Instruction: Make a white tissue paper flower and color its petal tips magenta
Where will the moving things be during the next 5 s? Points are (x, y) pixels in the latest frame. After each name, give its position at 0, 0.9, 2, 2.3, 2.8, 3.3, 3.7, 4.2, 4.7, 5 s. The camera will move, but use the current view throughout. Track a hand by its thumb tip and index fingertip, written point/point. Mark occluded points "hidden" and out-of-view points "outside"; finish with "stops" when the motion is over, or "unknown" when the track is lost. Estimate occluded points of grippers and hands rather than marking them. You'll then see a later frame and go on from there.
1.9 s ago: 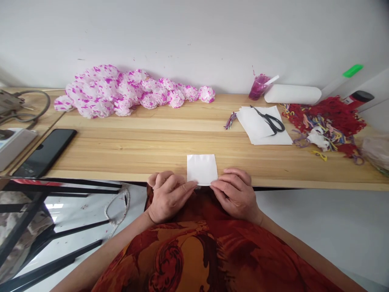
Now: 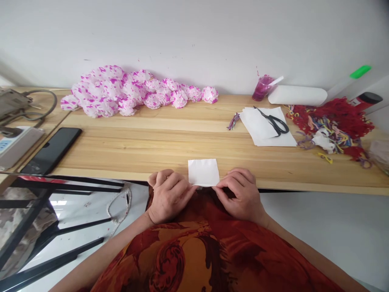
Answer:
left hand: (193, 185)/(188, 189) (192, 187)/(198, 184) (191, 189)/(197, 187) (190, 188)/(195, 188) (191, 189)/(198, 189) (190, 188)/(196, 190) (191, 188)/(195, 189) (192, 187)/(195, 187) (190, 187)/(198, 183) (189, 188)/(198, 184)

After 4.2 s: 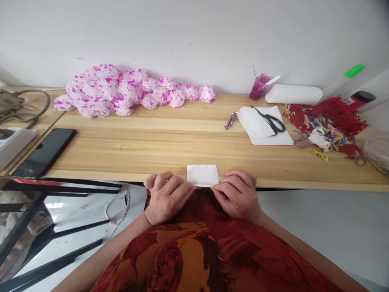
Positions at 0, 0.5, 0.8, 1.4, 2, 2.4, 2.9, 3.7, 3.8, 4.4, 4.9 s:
small white tissue paper: (202, 175) (202, 175) (203, 175) (202, 178) (202, 178) (202, 177) (201, 177) (203, 181) stops
right hand: (215, 186)/(218, 190) (216, 187)/(213, 185) (216, 187)/(214, 185) (215, 187)/(217, 190) (215, 186)/(219, 191) (215, 186)/(213, 186) (214, 186)/(212, 183) (214, 190)/(215, 189) (214, 190)/(215, 189) (214, 189)/(218, 191) (214, 186)/(216, 187)

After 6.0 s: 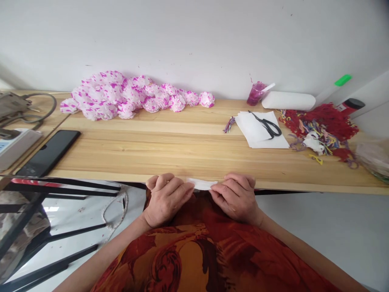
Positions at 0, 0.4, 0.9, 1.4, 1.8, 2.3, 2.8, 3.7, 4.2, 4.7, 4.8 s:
small white tissue paper: (202, 185) (202, 187) (203, 186) (202, 184) (203, 187) (203, 188) (202, 188) (203, 186) (201, 172) (201, 133) (202, 128)
left hand: (188, 189)/(192, 186) (190, 190)/(191, 188) (189, 188)/(190, 187) (188, 189)/(195, 185) (188, 189)/(192, 187) (190, 190)/(190, 188) (190, 190)/(188, 190) (188, 189)/(195, 182) (190, 172)/(192, 171) (194, 131)/(195, 133) (196, 127)/(197, 129)
right hand: (213, 189)/(214, 190) (213, 190)/(216, 191) (214, 187)/(216, 191) (215, 190)/(213, 187) (214, 190)/(215, 191) (215, 189)/(216, 191) (215, 189)/(218, 192) (215, 188)/(211, 184) (213, 172)/(212, 176) (210, 133)/(210, 135) (210, 130)/(210, 133)

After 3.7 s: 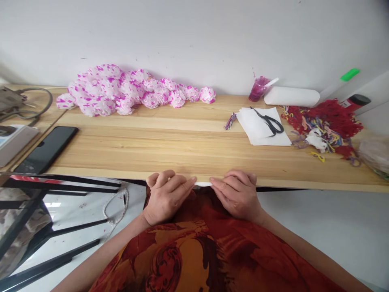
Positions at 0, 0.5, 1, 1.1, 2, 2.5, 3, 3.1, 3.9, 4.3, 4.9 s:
small white tissue paper: (203, 183) (202, 169) (202, 129) (202, 125) (206, 122) (208, 121) (206, 119) (206, 120) (206, 122) stops
left hand: (188, 186)/(195, 180) (191, 169)/(193, 168) (194, 127)/(195, 129) (196, 124)/(197, 125) (202, 120)/(206, 119) (206, 122)/(209, 113) (203, 119)/(206, 115) (203, 119)/(206, 115) (202, 120)/(204, 114) (202, 121)/(204, 118) (203, 122)/(204, 119)
right hand: (215, 185)/(212, 181) (214, 170)/(213, 173) (211, 130)/(210, 132) (211, 127)/(210, 129) (208, 125)/(206, 120) (211, 123)/(207, 121) (210, 118)/(210, 119) (212, 116)/(212, 121) (209, 127)/(208, 117) (211, 126)/(207, 123) (212, 125)/(210, 126)

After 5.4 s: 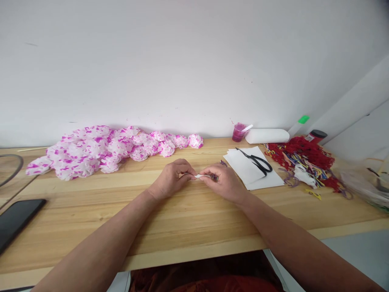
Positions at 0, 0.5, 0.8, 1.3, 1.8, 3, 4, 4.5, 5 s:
small white tissue paper: (198, 176) (198, 177) (198, 176) (198, 176) (198, 176) (199, 176) (193, 167) (189, 161) (190, 161)
small bundle of multicolored yarn: (223, 163) (223, 163) (223, 163) (223, 163) (223, 163) (223, 163) (223, 163) (217, 173) (215, 171)
left hand: (194, 175)/(196, 177) (194, 176)/(198, 177) (197, 177)/(198, 177) (196, 177)/(198, 177) (196, 178)/(197, 177) (195, 177)/(196, 176) (191, 169)/(189, 169) (190, 162)/(187, 166) (190, 162)/(187, 167)
right hand: (202, 178)/(199, 176) (201, 179)/(200, 177) (203, 178)/(203, 179) (202, 178)/(201, 176) (203, 178)/(202, 178) (203, 179)/(202, 177) (222, 155)/(222, 159) (224, 171)/(216, 172) (221, 166)/(218, 167)

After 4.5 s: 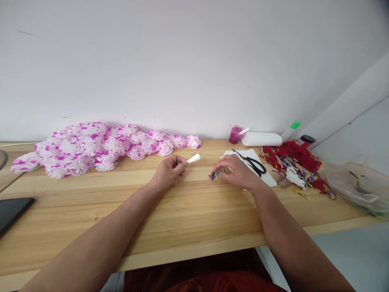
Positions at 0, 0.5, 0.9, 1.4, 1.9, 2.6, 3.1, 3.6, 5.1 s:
small white tissue paper: (188, 161) (189, 161) (189, 161) (190, 162) (191, 162) (192, 161) (200, 169) (197, 167) (200, 172)
small bundle of multicolored yarn: (215, 174) (213, 172) (213, 171) (212, 173) (210, 177) (209, 180) (208, 185) (202, 188) (230, 162)
short dark red yarn strand: hidden hidden hidden hidden hidden (208, 166) (201, 170) (195, 167) (198, 182)
left hand: (189, 162)/(186, 166) (189, 162)/(186, 167) (189, 162)/(187, 165) (192, 162)/(188, 166) (192, 163)/(188, 167) (193, 163)/(190, 166) (199, 170)/(198, 173) (197, 168)/(195, 171) (197, 175)/(197, 172)
right hand: (221, 172)/(214, 173) (219, 167)/(216, 168) (220, 164)/(218, 165) (217, 163)/(217, 162) (215, 170)/(212, 170) (209, 169)/(211, 170) (203, 168)/(201, 168) (197, 178)/(196, 175) (195, 182)/(195, 171)

